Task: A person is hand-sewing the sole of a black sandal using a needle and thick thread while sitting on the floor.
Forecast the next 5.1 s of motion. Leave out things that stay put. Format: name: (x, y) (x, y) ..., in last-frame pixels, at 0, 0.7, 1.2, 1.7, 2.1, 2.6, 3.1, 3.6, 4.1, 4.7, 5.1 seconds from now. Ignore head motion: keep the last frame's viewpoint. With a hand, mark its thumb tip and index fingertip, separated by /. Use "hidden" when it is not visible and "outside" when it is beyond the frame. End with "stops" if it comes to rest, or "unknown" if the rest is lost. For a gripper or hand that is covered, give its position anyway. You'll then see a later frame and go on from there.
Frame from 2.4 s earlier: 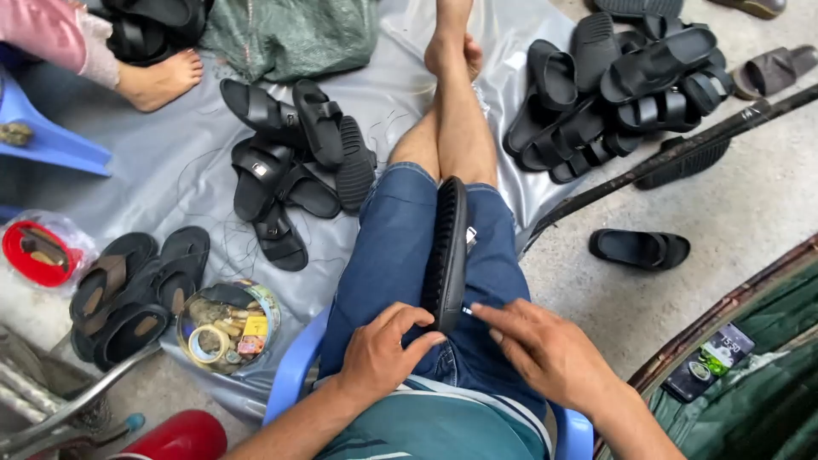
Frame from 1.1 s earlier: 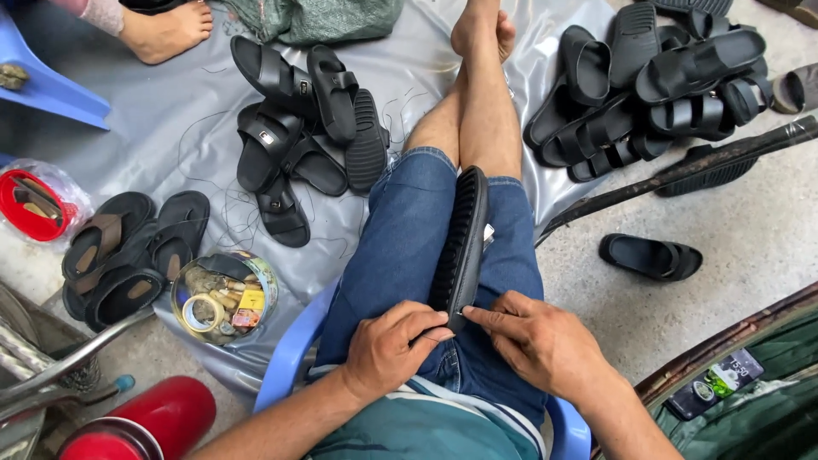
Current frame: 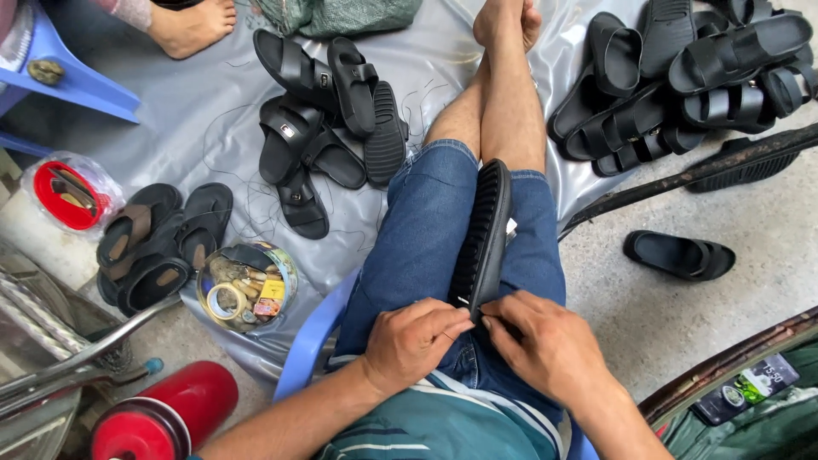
black sandal with ribbed sole: (483, 240) (486, 238) (489, 241) (487, 239) (479, 233) (494, 221) (491, 202) (488, 194) (478, 238) (491, 242) (486, 262)
sewing awl needle: (481, 310) (488, 301) (483, 302) (483, 304) (503, 298) (531, 289) (537, 261) (581, 228) hidden hidden hidden
thick black thread: (465, 313) (443, 313) (459, 292) (469, 295) (413, 260) (368, 241) (361, 189) hidden hidden hidden hidden
left hand: (464, 324)/(462, 314) (433, 336)/(440, 328) (434, 295)/(453, 288) (443, 305)/(483, 288) (360, 257)/(376, 225) outside outside (388, 259)/(390, 195) (480, 307)/(461, 232) (483, 312)/(463, 238) (457, 339)/(472, 266)
right hand: (495, 327)/(494, 317) (517, 319)/(516, 314) (493, 326)/(490, 298) (516, 352)/(489, 301) (622, 325)/(632, 308) (517, 291)/(515, 282) (516, 263)/(516, 256) (558, 235)/(557, 227) (559, 138)/(562, 135) (590, 84)/(592, 76) (619, 246)/(626, 214)

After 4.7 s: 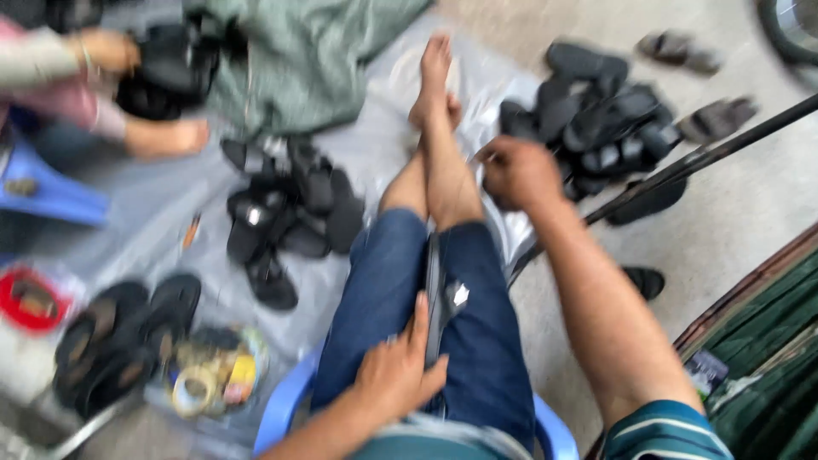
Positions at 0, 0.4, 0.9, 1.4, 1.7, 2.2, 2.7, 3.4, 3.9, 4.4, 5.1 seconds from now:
black sandal with ribbed sole: (436, 296) (430, 312) (429, 303) (429, 303) (429, 303) (429, 303) (425, 300) (430, 300) (432, 300) stops
sewing awl needle: hidden hidden outside (486, 417) (477, 385) (463, 336) (460, 374) (447, 362) (448, 361) (448, 368) (449, 374)
thick black thread: hidden hidden hidden hidden hidden hidden hidden (308, 350) (308, 350) (308, 350) (422, 364)
left hand: (442, 362)/(413, 297) (420, 390)/(423, 320) outside outside (418, 437)/(425, 430) (391, 380)/(397, 339) (421, 384)/(429, 334) (422, 384)/(431, 339) (423, 384)/(433, 339) (427, 389)/(435, 347) (433, 394)/(439, 350)
right hand: (487, 164)/(488, 158) (544, 284)/(543, 257) outside outside outside (462, 366)/(456, 334) (464, 394)/(454, 367) (480, 380)/(444, 357) (485, 383)/(446, 358) (469, 391)/(446, 363) (458, 383)/(451, 370)

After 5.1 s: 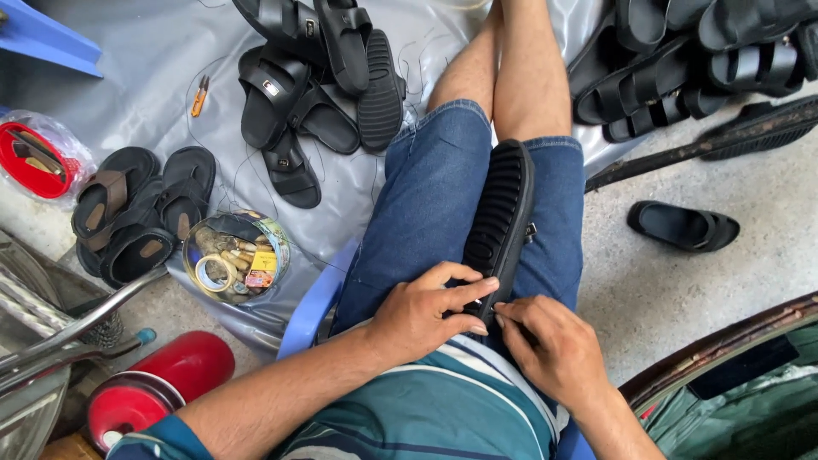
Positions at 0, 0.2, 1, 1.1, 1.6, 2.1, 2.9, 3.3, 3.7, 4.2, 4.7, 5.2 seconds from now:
sewing awl needle: (498, 314) (499, 312) (496, 304) (502, 307) (527, 306) (498, 308) (508, 314) (512, 316) (505, 305) (503, 293) (502, 306) (511, 305)
thick black thread: (478, 307) (472, 303) (480, 298) (483, 303) (508, 307) (483, 311) (483, 321) (488, 318) (482, 312) (482, 299) (462, 303) (475, 293)
left hand: (476, 331)/(492, 287) (457, 318)/(465, 297) (444, 309)/(484, 287) (446, 304)/(496, 293) (484, 309)/(488, 306) (460, 326)/(467, 322) (456, 325)/(462, 325) (457, 326)/(465, 324) (452, 326)/(462, 325) (441, 323)/(466, 300) (435, 307)/(449, 290) (458, 353)/(472, 309)
right hand: (507, 325)/(503, 311) (516, 333)/(507, 309) (503, 331)/(491, 300) (528, 349)/(501, 302) (555, 345)/(523, 300) (501, 312)/(501, 310) unknown

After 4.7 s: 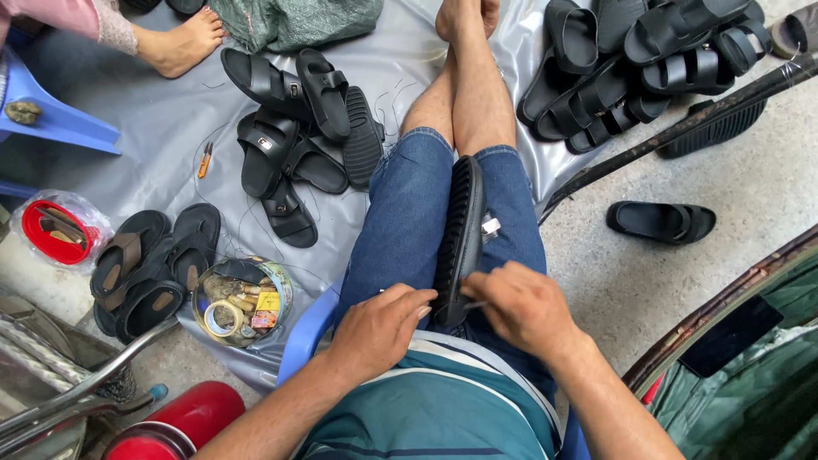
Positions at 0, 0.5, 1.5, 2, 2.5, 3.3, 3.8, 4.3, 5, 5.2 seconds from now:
sewing awl needle: (476, 304) (485, 303) (515, 298) (519, 321) (489, 305) (461, 299) (462, 300) (463, 306) stops
left hand: (418, 314)/(431, 297) (433, 348)/(445, 308) unknown
right hand: (480, 297)/(468, 286) (476, 301)/(469, 291) (490, 298)/(493, 289) (497, 327)/(493, 307) (511, 335)/(488, 299) (499, 322)/(459, 296) (500, 323)/(465, 298) (486, 322)/(463, 302) (480, 326)/(470, 306) (476, 329)/(468, 309)

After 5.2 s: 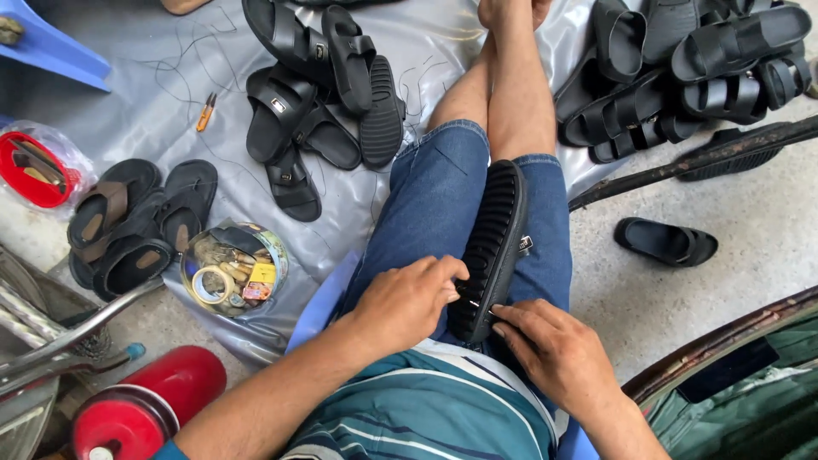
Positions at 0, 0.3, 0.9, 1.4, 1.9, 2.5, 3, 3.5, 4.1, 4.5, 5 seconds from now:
black sandal with ribbed sole: (491, 250) (490, 246) (487, 246) (484, 234) (481, 246) (486, 249) (483, 242) (488, 241) stops
sewing awl needle: (492, 312) (485, 309) (493, 314) (541, 331) (481, 319) (502, 305) (522, 293) (526, 294) (494, 303) (491, 298) (488, 296)
thick black thread: (464, 294) (467, 301) (471, 306) (496, 313) (464, 318) (462, 320) (474, 335) (458, 295) (467, 308) stops
left hand: (450, 292)/(457, 275) (456, 321)/(468, 295) (448, 312)/(492, 296) (480, 305)/(486, 304) (453, 334)/(459, 325) (439, 326)/(458, 299) (428, 415)/(442, 427) (442, 308)/(459, 292) (469, 326)/(472, 292) (465, 317)/(465, 296) (465, 316)/(470, 295)
right hand: (503, 334)/(496, 314) (500, 333)/(490, 311) (512, 347)/(492, 308) (535, 355)/(528, 299) (487, 335)/(494, 336) (566, 309)/(565, 275) (504, 291)/(501, 282) (497, 287)/(495, 280) (517, 322)/(493, 303) (519, 317)/(489, 297) (524, 320)/(488, 295)

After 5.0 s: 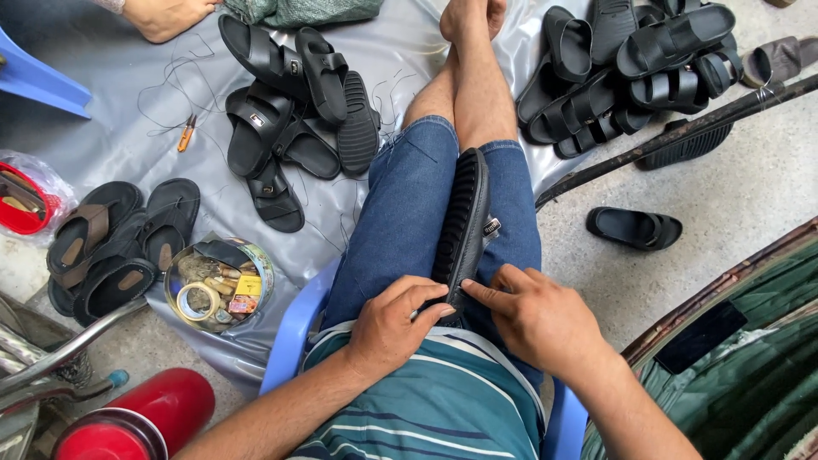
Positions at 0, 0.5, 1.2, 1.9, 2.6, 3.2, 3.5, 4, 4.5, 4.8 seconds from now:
sewing awl needle: (467, 289) (470, 289) (472, 287) (481, 292) (490, 298) (479, 300) (486, 294) (489, 297) (493, 299) (501, 281)
thick black thread: (447, 299) (450, 296) hidden hidden (465, 292) (462, 308) (463, 312) (460, 316) (434, 289) (463, 303)
left hand: (446, 308)/(448, 288) (445, 305)/(449, 290) (400, 285)/(405, 285) (462, 267)/(423, 264) (454, 298)/(459, 296) (445, 327)/(453, 322) (452, 326)/(457, 323) (444, 324)/(453, 322) (416, 304)/(424, 284) (403, 369)/(417, 381)
right hand: (502, 308)/(466, 287) (488, 304)/(468, 285) (487, 307)/(472, 290) (494, 308)/(460, 284) (483, 301)/(477, 296) (479, 320)/(481, 317) (492, 303)/(502, 308) (574, 294)/(566, 274) (488, 307)/(489, 299) (486, 281)/(481, 273)

